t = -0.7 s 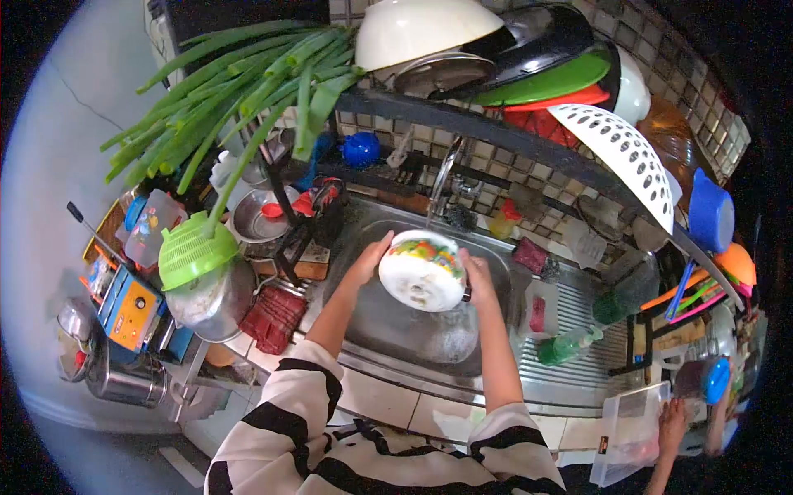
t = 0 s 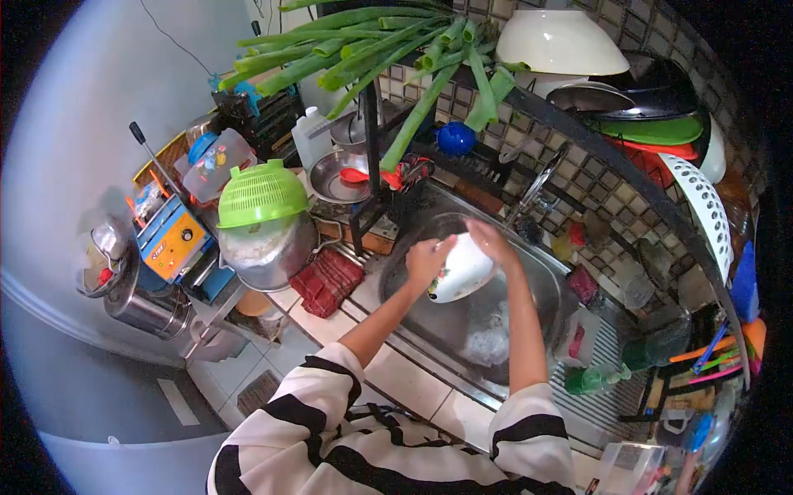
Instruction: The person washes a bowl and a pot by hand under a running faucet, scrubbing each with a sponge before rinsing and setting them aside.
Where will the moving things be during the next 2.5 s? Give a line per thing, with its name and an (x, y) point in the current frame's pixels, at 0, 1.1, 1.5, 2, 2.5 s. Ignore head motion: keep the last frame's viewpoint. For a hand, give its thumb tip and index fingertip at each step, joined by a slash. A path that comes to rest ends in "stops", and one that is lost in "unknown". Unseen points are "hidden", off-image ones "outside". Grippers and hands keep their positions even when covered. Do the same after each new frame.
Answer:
white enamel pot with floral pattern: (461, 266) (487, 277) (480, 253) (493, 248) (497, 272)
left hand: (450, 238)/(442, 256) (465, 235)/(475, 244) (468, 229)/(476, 236) (489, 233)/(493, 231) (466, 241)/(482, 248)
right hand: (475, 223)/(468, 223) (523, 269)/(511, 264) (506, 229)/(501, 222) (506, 222)/(507, 212) (532, 271)/(516, 271)

